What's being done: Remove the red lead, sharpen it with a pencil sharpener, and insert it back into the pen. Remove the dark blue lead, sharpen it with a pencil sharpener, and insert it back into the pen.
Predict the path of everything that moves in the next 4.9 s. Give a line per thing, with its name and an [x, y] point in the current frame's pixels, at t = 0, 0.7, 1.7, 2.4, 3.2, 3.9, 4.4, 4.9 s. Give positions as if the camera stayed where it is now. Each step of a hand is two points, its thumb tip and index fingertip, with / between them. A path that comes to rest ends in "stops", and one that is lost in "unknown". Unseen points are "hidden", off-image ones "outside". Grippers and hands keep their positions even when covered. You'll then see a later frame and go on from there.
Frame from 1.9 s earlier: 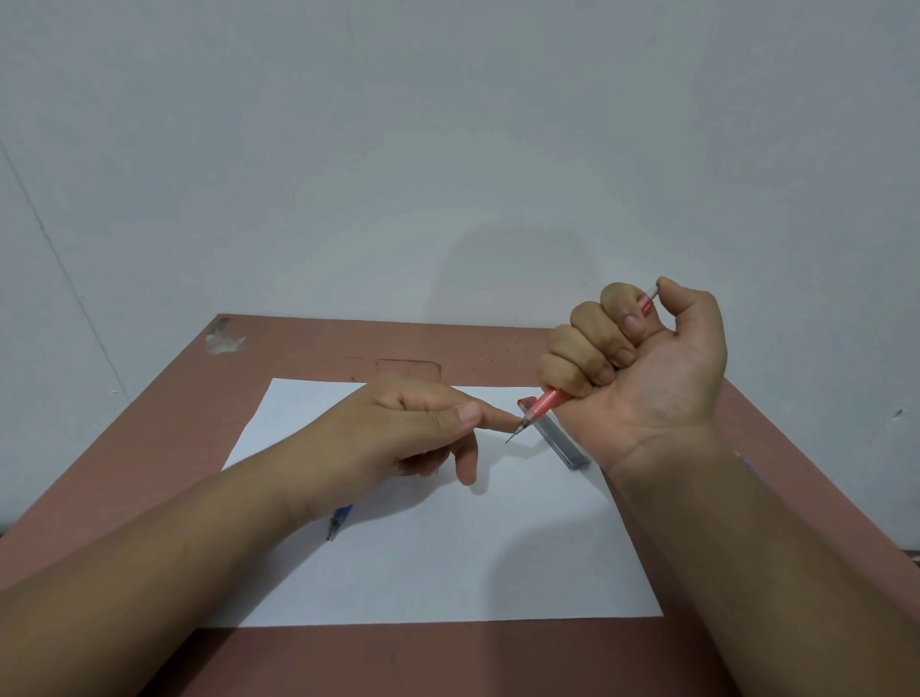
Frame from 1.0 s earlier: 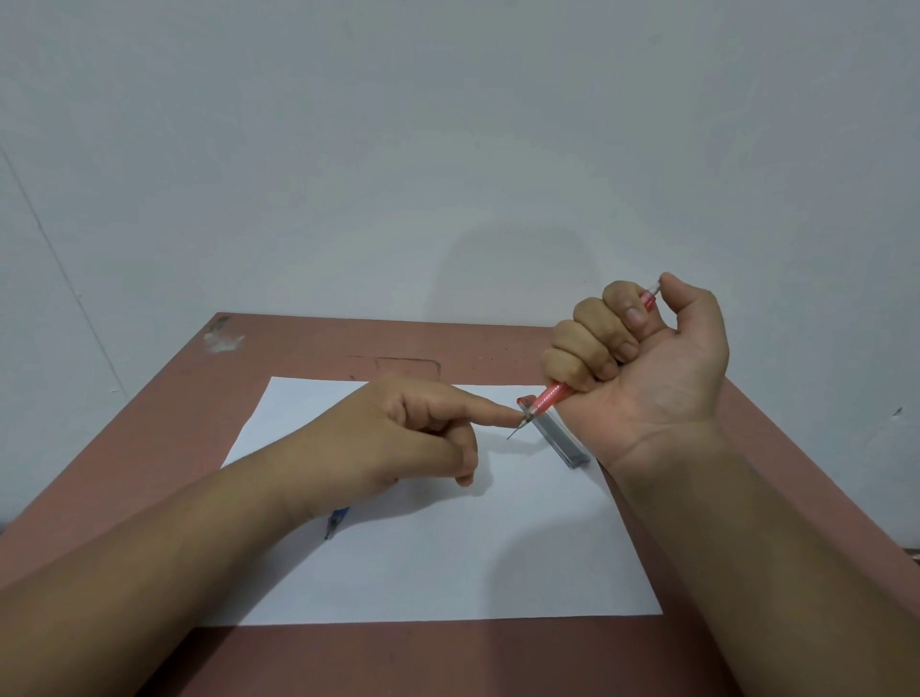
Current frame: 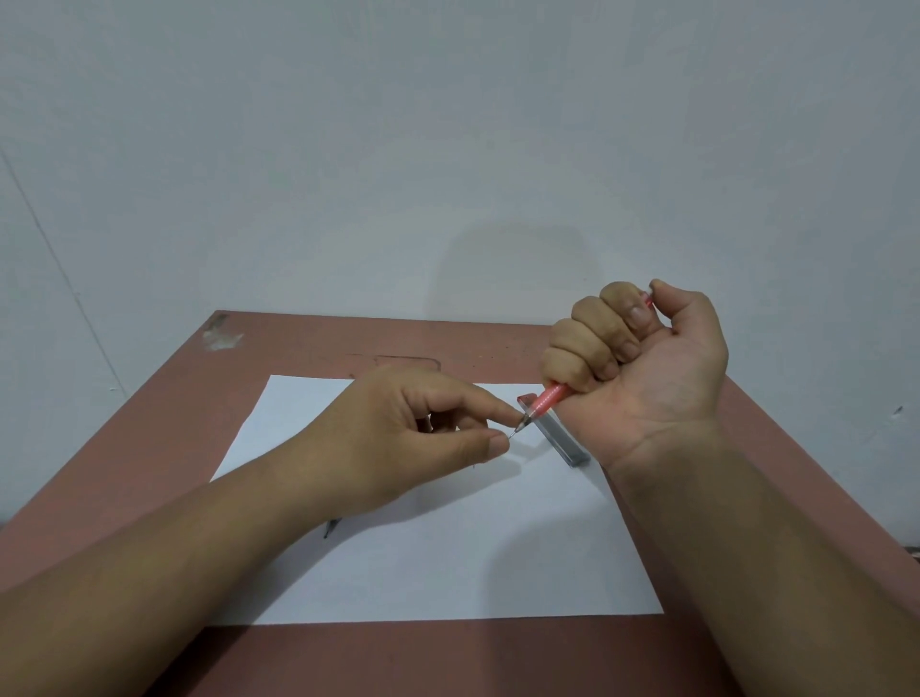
red mechanical pencil: [588, 361] [565, 340] [741, 379] [807, 522] stops
blue mechanical pencil: [333, 525] [333, 525] [333, 525] [333, 525] [333, 525] [314, 387] [354, 344] [357, 364]
small clear pencil cap: hidden hidden [392, 400] [392, 400] [392, 400] [437, 369] [471, 346] hidden
small white pencil eraser: hidden hidden hidden hidden hidden hidden [433, 342] [429, 372]
left hand: [505, 441]/[522, 415] [493, 415]/[495, 415] [710, 458]/[687, 428] [844, 571]/[777, 519] [335, 480]/[343, 423] [376, 396]/[387, 401] [354, 358]/[378, 358] [361, 377]/[370, 377]
right hand: [639, 288]/[640, 332] [610, 262]/[579, 279] [728, 344]/[711, 300] [810, 496]/[784, 511] [469, 415]/[440, 405] [414, 380]/[395, 380] [478, 344]/[471, 341] [483, 396]/[441, 338]

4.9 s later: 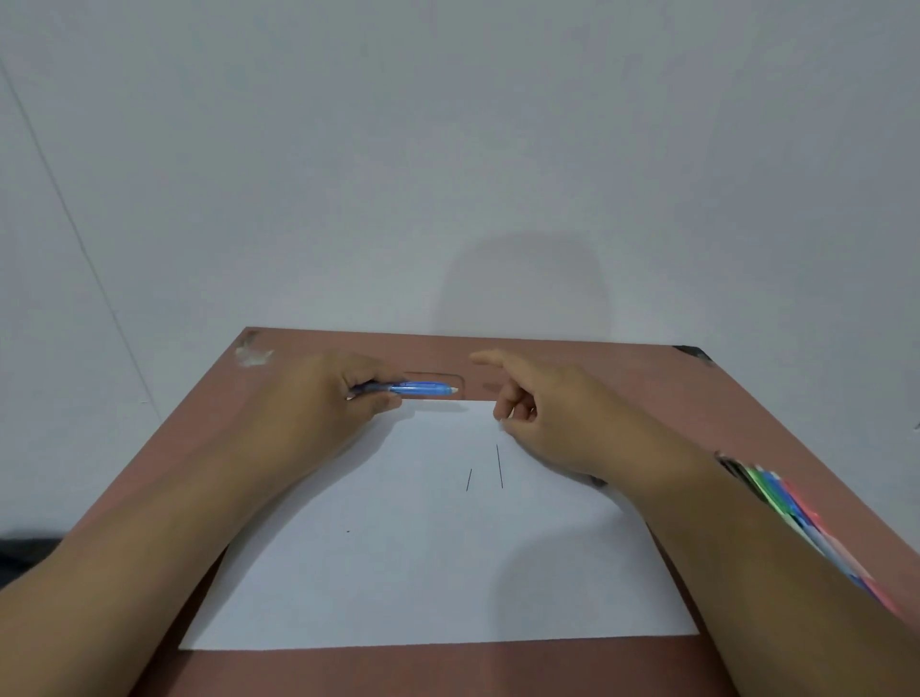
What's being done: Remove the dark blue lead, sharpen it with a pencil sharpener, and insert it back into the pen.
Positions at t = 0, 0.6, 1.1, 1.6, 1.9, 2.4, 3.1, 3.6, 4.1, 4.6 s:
blue mechanical pencil: [401, 388] [409, 393] [416, 395] [411, 393] [414, 394] [427, 392] [446, 408] [447, 407] [484, 411] [484, 411]
lead refill case with red lid: [590, 466] [590, 466] [590, 466] [590, 466] [590, 466] [590, 466] [590, 466] [576, 452] [511, 418] [479, 425]
small white pencil eraser: [456, 389] [464, 393] [474, 393] [496, 429] [509, 450] stops
left hand: [391, 395]/[400, 395] [404, 399]/[419, 395] [412, 402]/[432, 394] [409, 400]/[428, 395] [412, 401]/[439, 394] [416, 399]/[441, 379] [416, 405]/[435, 391] [415, 409]/[439, 395] [458, 389]/[465, 364] [420, 362]/[448, 373]
right hand: [509, 414]/[469, 357] [485, 397]/[477, 388] [484, 396]/[484, 404] [526, 425]/[521, 440] [516, 425]/[510, 426] [490, 384]/[478, 387] [513, 398]/[504, 384] [541, 432]/[553, 407] [478, 409]/[502, 388] [456, 414]/[498, 400]

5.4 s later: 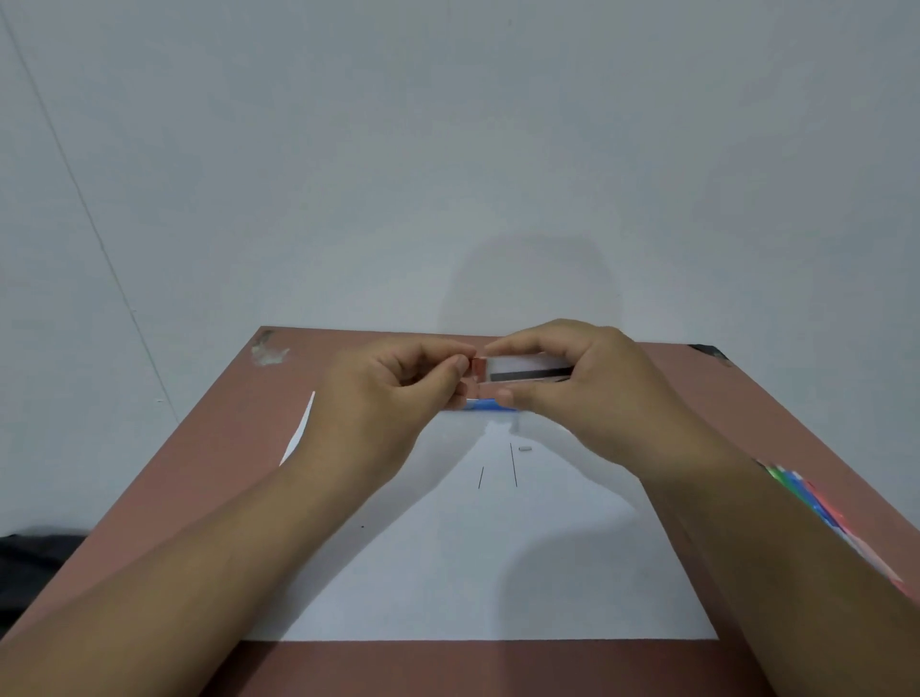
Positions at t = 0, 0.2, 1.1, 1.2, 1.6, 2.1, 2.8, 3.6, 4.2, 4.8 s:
lead refill case with red lid: [523, 368] [520, 369] [521, 353] [522, 347] [513, 358] [517, 350] [519, 349] [519, 351] [539, 347] [539, 346]
long thin pencil lead: hidden hidden hidden hidden hidden hidden [485, 374] [488, 369] [481, 364] [450, 338]
left hand: [452, 363]/[476, 355] [450, 363]/[465, 352] [402, 303]/[492, 384] [403, 303]/[494, 384] [410, 306]/[499, 387] [411, 309]/[495, 389] [453, 337]/[475, 371] [472, 382]/[471, 377] [451, 370]/[459, 381] [418, 343]/[423, 367]
right hand: [495, 388]/[488, 353] [511, 375]/[482, 351] [549, 360]/[503, 342] [548, 357]/[499, 344] [538, 358]/[488, 323] [548, 353]/[514, 255] [550, 353]/[510, 329] [539, 356]/[502, 330] [556, 357]/[520, 325] [522, 344]/[533, 319]

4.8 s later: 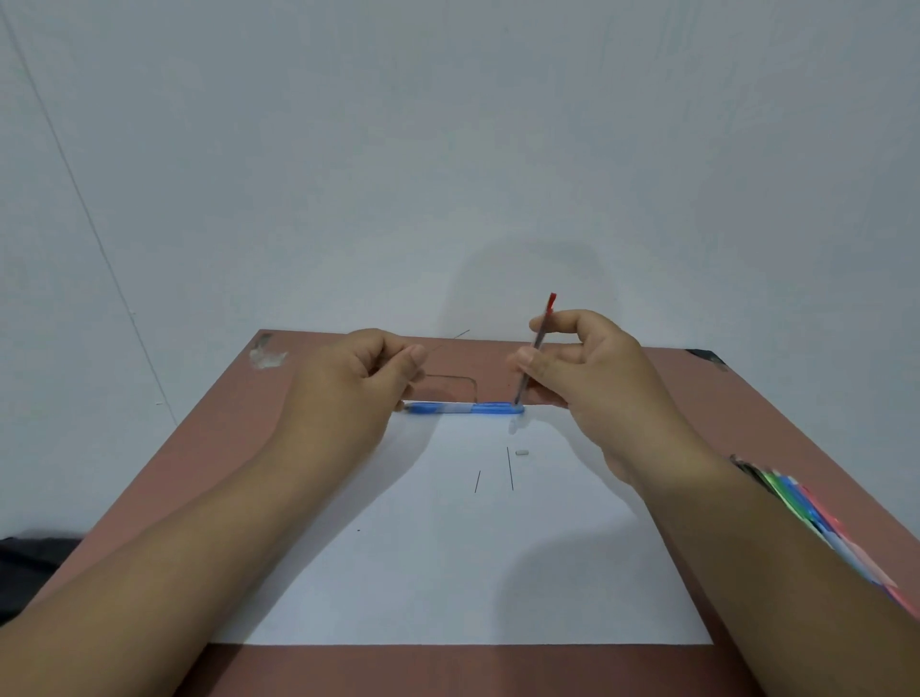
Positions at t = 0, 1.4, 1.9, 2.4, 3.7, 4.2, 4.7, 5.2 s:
blue mechanical pencil: [461, 408] [461, 408] [461, 408] [461, 408] [450, 377] stops
lead refill case with red lid: [535, 351] [564, 443] stops
long thin pencil lead: [447, 342] [442, 331] [483, 384] [491, 383] [535, 312] [507, 329] [481, 347] [469, 361]
left hand: [415, 347]/[420, 371] [429, 358]/[436, 372] [458, 392]/[456, 411] [426, 341]/[448, 363] [432, 389]/[462, 383] [437, 383]/[460, 361] [440, 378]/[457, 369] [446, 378]/[461, 367]
right hand: [519, 348]/[530, 323] [541, 440]/[528, 393] [499, 392]/[470, 341] [506, 379]/[488, 386] [536, 318]/[527, 320] [512, 342]/[505, 339] [492, 361]/[485, 349] [491, 357]/[479, 356]

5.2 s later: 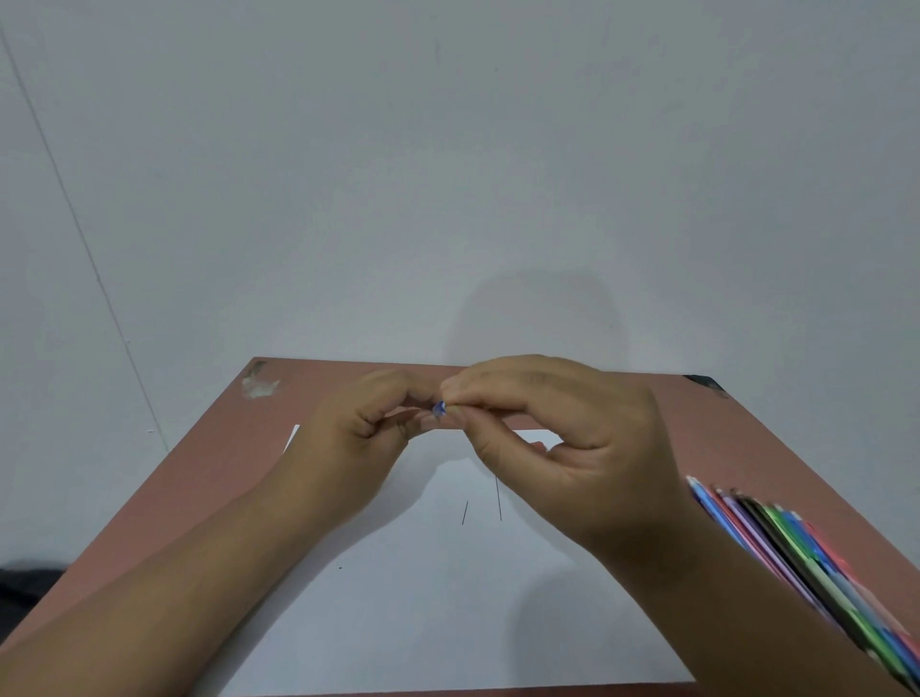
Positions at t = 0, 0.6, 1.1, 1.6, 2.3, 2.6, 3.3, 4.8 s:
small clear pencil cap: [499, 456] [499, 456] [499, 456] [499, 456] [499, 456] [499, 456] [499, 456] [503, 369]
small white pencil eraser: [509, 483] [509, 483] [509, 483] [509, 483] [504, 418] [500, 382] [504, 411] [491, 372]
long thin pencil lead: [453, 398] [479, 377] hidden hidden hidden hidden hidden hidden
left hand: [436, 411]/[450, 399] [430, 415]/[458, 402] [432, 417]/[451, 404] [429, 417]/[439, 412] [427, 420]/[433, 406] [427, 420]/[433, 405] [424, 422]/[429, 406] [421, 411]/[433, 415]
right hand: [475, 394]/[464, 393] [482, 391]/[475, 384] [493, 380]/[482, 373] [527, 401]/[506, 399] [513, 416]/[515, 431] [515, 386]/[514, 392] [522, 405]/[519, 424] [521, 362]/[514, 362]

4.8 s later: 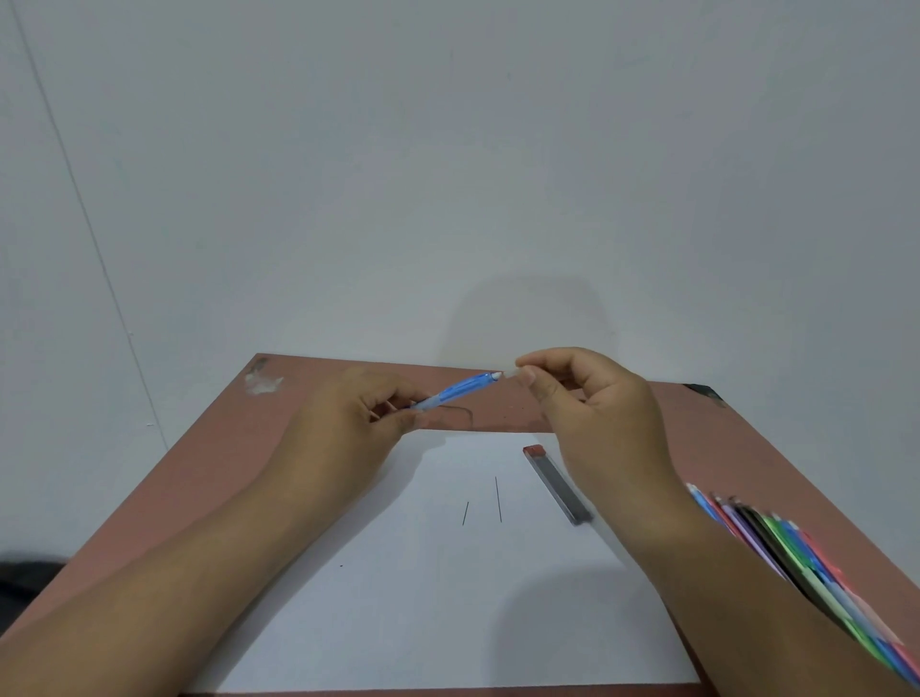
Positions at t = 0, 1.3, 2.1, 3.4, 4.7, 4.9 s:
blue mechanical pencil: [433, 401] [571, 396] [589, 408] [580, 415] stops
small clear pencil cap: [512, 372] [628, 338] [655, 357] [647, 366] stops
left hand: [427, 412]/[439, 416] [496, 446]/[508, 436] [472, 464]/[520, 468] [478, 479]/[517, 471] [483, 479]/[513, 467] [485, 479]/[514, 467]
right hand: [528, 366]/[522, 366] [627, 331]/[603, 344] [644, 350]/[638, 380] [637, 359]/[628, 389] stops

